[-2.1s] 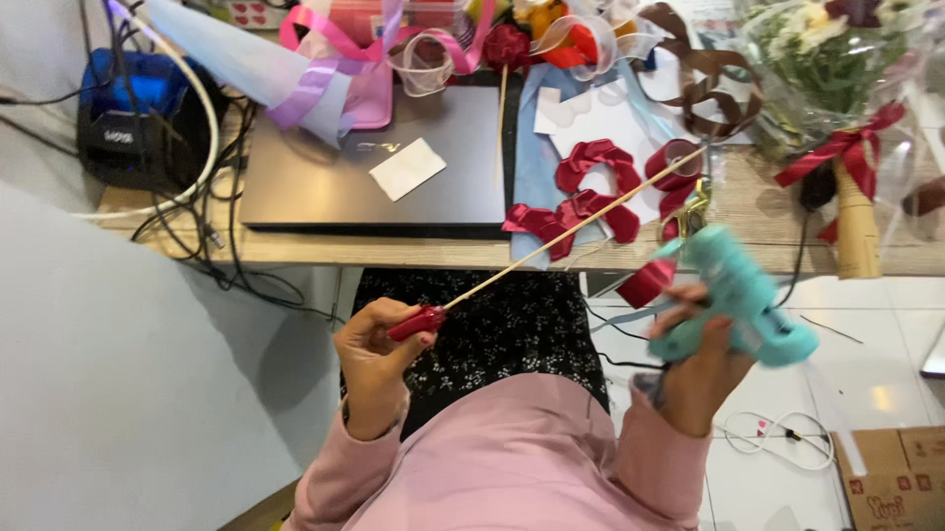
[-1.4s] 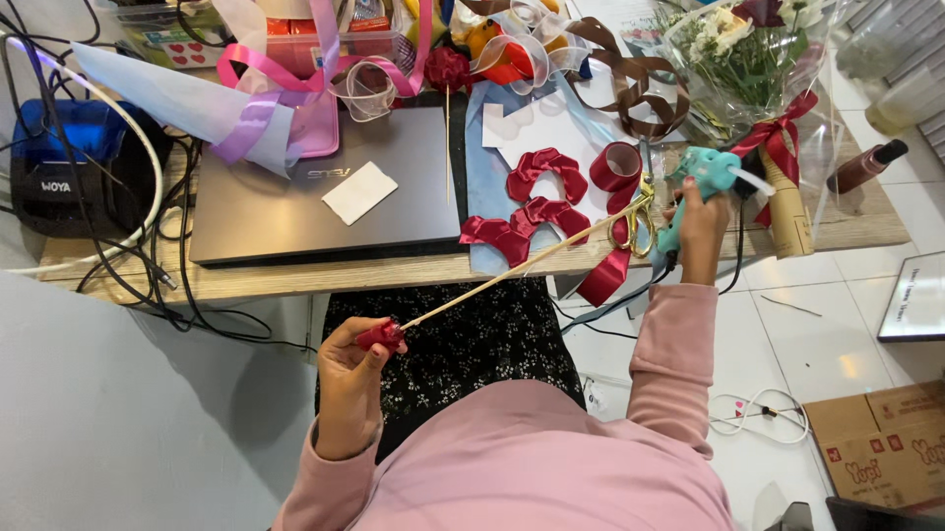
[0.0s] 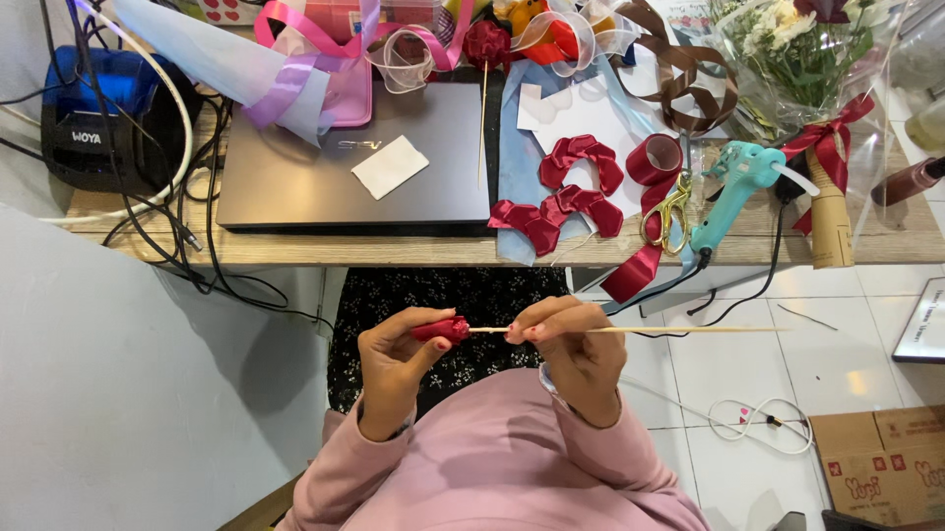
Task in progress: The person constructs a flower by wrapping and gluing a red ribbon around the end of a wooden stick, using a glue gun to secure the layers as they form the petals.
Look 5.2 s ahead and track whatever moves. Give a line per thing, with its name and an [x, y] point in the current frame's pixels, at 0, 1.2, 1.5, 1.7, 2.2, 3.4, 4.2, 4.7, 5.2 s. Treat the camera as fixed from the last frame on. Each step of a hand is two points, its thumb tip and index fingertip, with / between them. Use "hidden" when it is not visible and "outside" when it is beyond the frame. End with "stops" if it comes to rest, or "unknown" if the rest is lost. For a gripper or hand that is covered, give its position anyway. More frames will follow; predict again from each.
red ribbon rose on a wooden stick: [444, 329] [452, 313] [456, 319] [455, 323] [444, 343] [442, 353] [450, 346] [456, 343] [459, 351]
left hand: [454, 337]/[450, 313] [432, 328]/[430, 331] [438, 334]/[438, 337] [428, 344]/[431, 321] [434, 346]/[434, 324] [457, 362]/[447, 346] [429, 345]/[417, 344] [453, 361]/[445, 349] [437, 344]/[439, 356]
right hand: [532, 329]/[538, 338] [520, 341]/[560, 368] [525, 346]/[567, 374] [525, 355]/[563, 389] [545, 401]/[559, 406] [491, 382]/[533, 403] [518, 392]/[564, 412] [529, 407]/[565, 425] [536, 396]/[581, 420]

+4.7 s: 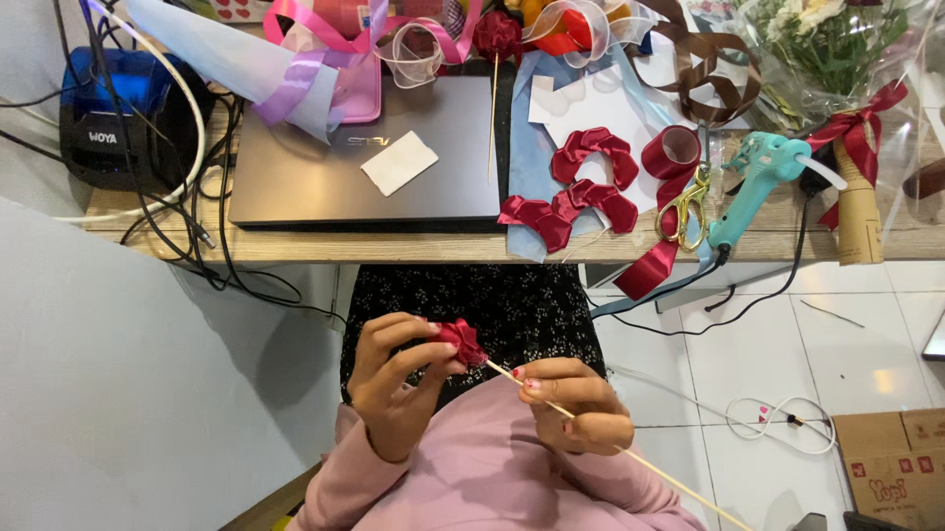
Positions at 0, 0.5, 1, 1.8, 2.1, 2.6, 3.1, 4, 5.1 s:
red ribbon rose on a wooden stick: [462, 342] [465, 350] [462, 345] [467, 376] [469, 389] [482, 390] [487, 394] [471, 388] [467, 360]
left hand: [459, 361]/[451, 348] [443, 343]/[445, 355] [469, 369]/[453, 363] [453, 374]/[464, 373] [478, 385]/[470, 386] [478, 388]/[480, 385] [472, 377]/[480, 392] [469, 361]/[469, 384] [461, 362]/[462, 371]
right hand: [536, 408]/[573, 426] [543, 396]/[590, 421] [536, 406]/[579, 440] [554, 429]/[592, 448] [585, 433]/[602, 448] [574, 404]/[619, 448] [597, 437]/[617, 453] [517, 406]/[559, 444] [523, 390]/[574, 422]

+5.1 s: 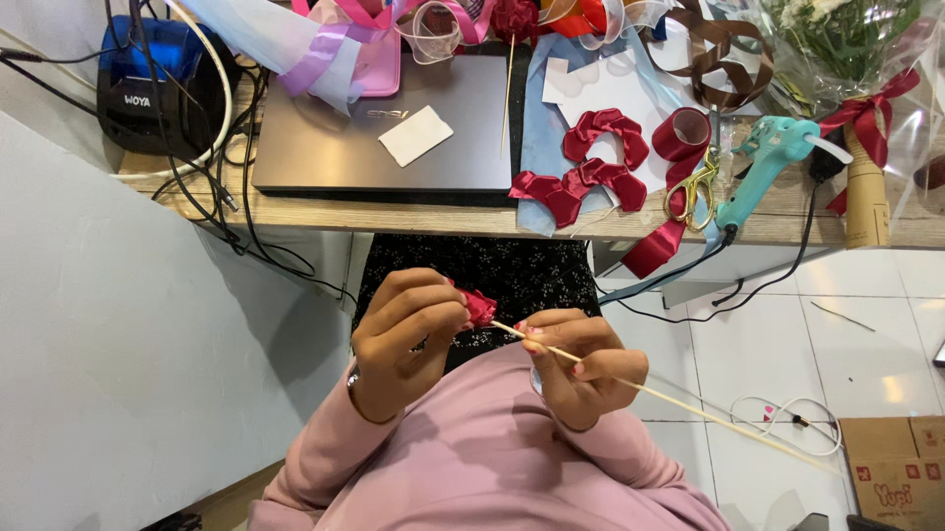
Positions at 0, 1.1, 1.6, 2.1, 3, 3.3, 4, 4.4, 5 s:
red ribbon rose on a wooden stick: [475, 308] [472, 323] [472, 328] [469, 333] [496, 355] [497, 358] [425, 288] [469, 324] [496, 355]
left hand: [470, 308]/[471, 317] [495, 344]/[479, 317] [497, 328]/[481, 314] [499, 326]/[484, 319] [505, 339]/[499, 328] [504, 351]/[509, 329] [452, 299]/[444, 275] [486, 347]/[476, 298] [501, 353]/[471, 363]
right hand: [528, 340]/[576, 371] [544, 314]/[593, 315] [531, 299]/[568, 295] [528, 304]/[568, 301] [507, 306]/[513, 286] [508, 313]/[502, 295] [488, 368]/[485, 372] [476, 347]/[478, 319] [508, 362]/[510, 354]

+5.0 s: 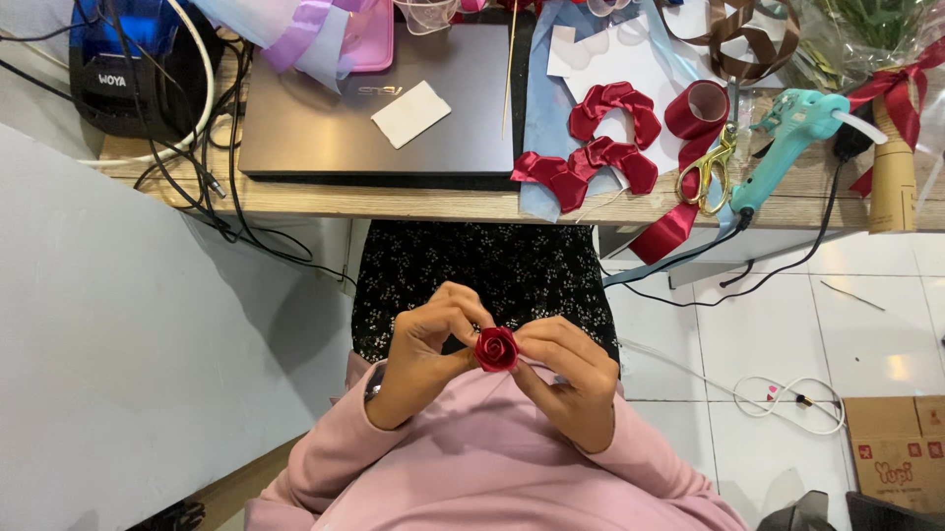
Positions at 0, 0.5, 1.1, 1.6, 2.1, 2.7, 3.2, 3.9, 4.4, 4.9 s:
red ribbon rose on a wooden stick: [496, 350] [511, 350] [514, 354] [514, 349] [516, 359] [517, 342] [516, 340] [516, 352] [517, 365] [504, 377]
left hand: [502, 348]/[470, 358] [506, 353]/[495, 354] [521, 354]/[491, 361] [519, 347]/[493, 354] [511, 355]/[504, 348] [514, 350]/[503, 355] [510, 345]/[500, 350] [514, 356]/[489, 356] [514, 352]/[513, 350] [496, 342]/[496, 357]
right hand: [508, 358]/[511, 349] [520, 355]/[525, 343] [523, 359]/[525, 353] [518, 360]/[518, 351] [520, 361]/[520, 361] [526, 347]/[533, 335] [524, 347]/[528, 347] [523, 357]/[528, 352] [529, 362]/[538, 361] [515, 363]/[522, 354]

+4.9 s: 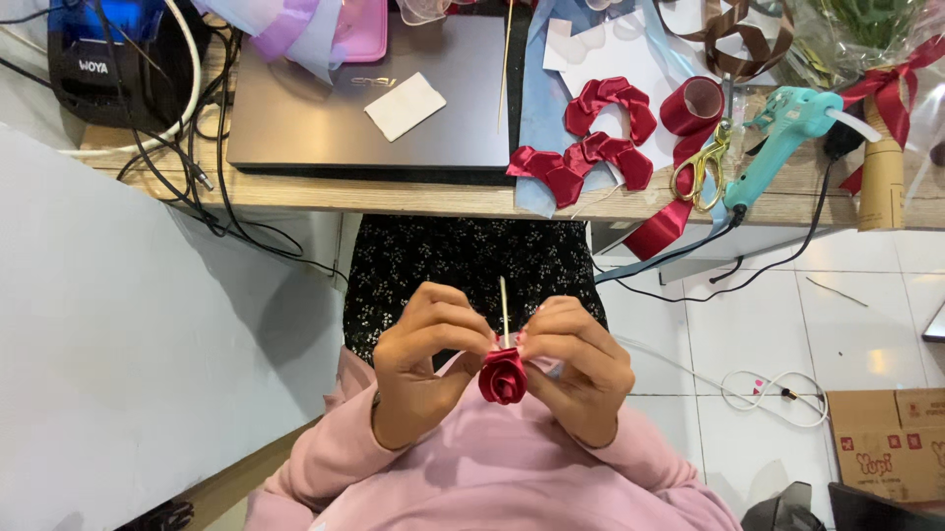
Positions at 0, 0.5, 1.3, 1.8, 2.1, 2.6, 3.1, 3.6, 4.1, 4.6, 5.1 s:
red ribbon rose on a wooden stick: [502, 375] [511, 344] [517, 342] [514, 371] [506, 374] [497, 381] [500, 369] [498, 384] [501, 376] [507, 377] [503, 387]
left hand: [493, 339]/[493, 354] [501, 320]/[498, 332] [502, 342]/[495, 328] [499, 351]/[497, 345] [494, 358]/[495, 297] [498, 349]/[493, 342] [490, 334]/[483, 337] [486, 355]/[496, 360] [488, 362]/[482, 358] [490, 388]/[492, 362] [493, 370]/[490, 366]
right hand: [513, 360]/[519, 352] [508, 333]/[514, 330] [501, 348]/[509, 342] [503, 360]/[508, 346] [507, 352]/[507, 347] [500, 367]/[503, 355] [500, 363]/[501, 350] [491, 373]/[489, 351] [492, 363]/[485, 344] [495, 373]/[484, 348] [477, 410]/[482, 357]

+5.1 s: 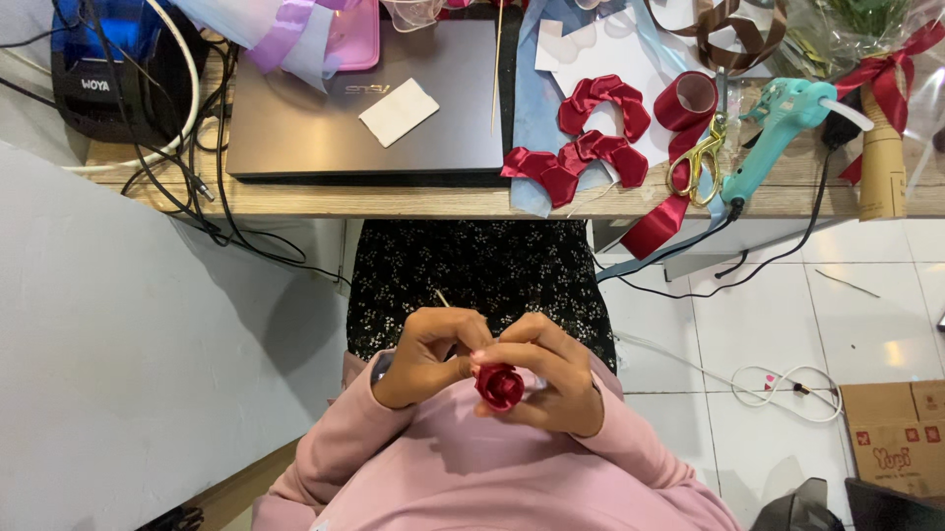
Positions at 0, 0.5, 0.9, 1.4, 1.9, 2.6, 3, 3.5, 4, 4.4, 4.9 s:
red ribbon rose on a wooden stick: [499, 385] [486, 385] [485, 398] [485, 373] [492, 369] [489, 388] [489, 387] [480, 371] [476, 370] [477, 366] [476, 347]
left hand: [489, 369]/[487, 365] [477, 370]/[482, 367] [469, 384]/[475, 378] [472, 358]/[474, 323] [465, 363]/[474, 350] [479, 374]/[478, 366] [486, 376]/[463, 376] [464, 352]/[472, 349] [462, 363]/[477, 337] [463, 354]/[482, 321] [461, 351]/[454, 316]
right hand: [474, 408]/[478, 355] [509, 386]/[502, 392] [503, 398]/[506, 416] [484, 378]/[471, 346] [484, 357]/[492, 341] [488, 381]/[495, 366] [489, 383]/[496, 370] [474, 383]/[478, 328] [485, 391]/[477, 385] [495, 380]/[483, 386] [484, 382]/[540, 398]

